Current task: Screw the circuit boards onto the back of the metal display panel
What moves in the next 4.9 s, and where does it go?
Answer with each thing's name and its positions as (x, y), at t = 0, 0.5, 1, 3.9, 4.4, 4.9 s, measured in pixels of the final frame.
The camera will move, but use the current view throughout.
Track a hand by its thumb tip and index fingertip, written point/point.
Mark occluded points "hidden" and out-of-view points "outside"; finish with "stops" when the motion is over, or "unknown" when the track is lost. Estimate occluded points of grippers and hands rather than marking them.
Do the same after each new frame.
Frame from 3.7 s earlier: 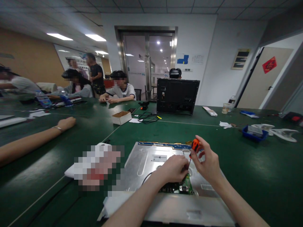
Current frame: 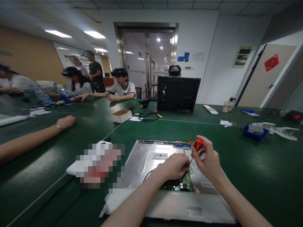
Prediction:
orange and black screwdriver: (196, 149) (196, 149) (196, 149) hidden hidden (269, 189)

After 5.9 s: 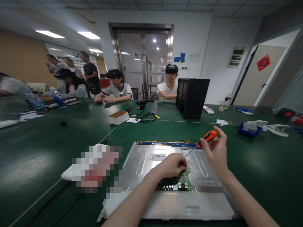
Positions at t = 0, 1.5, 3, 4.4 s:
orange and black screwdriver: (204, 141) (192, 149) (191, 148) (201, 144)
left hand: (183, 169)/(186, 170) (184, 169)/(186, 170) (184, 168)/(186, 170) (158, 156)/(159, 156)
right hand: (200, 139)/(208, 129) (190, 148)/(190, 138) (190, 149)/(189, 135) (198, 142)/(200, 131)

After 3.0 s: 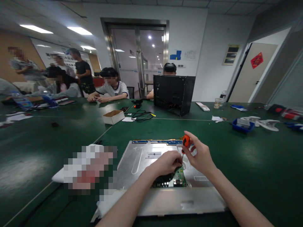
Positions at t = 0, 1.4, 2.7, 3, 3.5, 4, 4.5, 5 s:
orange and black screwdriver: (185, 146) (194, 141) (200, 147) (200, 147) (199, 159) (197, 161) (195, 162) (194, 163)
left hand: (179, 165)/(181, 167) (153, 155)/(154, 155) (183, 187)/(186, 190) (184, 189)/(185, 188) (183, 186)/(185, 188) (182, 188)/(185, 188) (181, 186)/(185, 185) (182, 186)/(185, 184)
right hand: (185, 146)/(183, 133) (192, 139)/(194, 128) (199, 145)/(201, 134) (199, 145)/(202, 133) (196, 155)/(199, 141) (195, 159)/(197, 146) (193, 161)/(193, 148) (192, 162)/(192, 150)

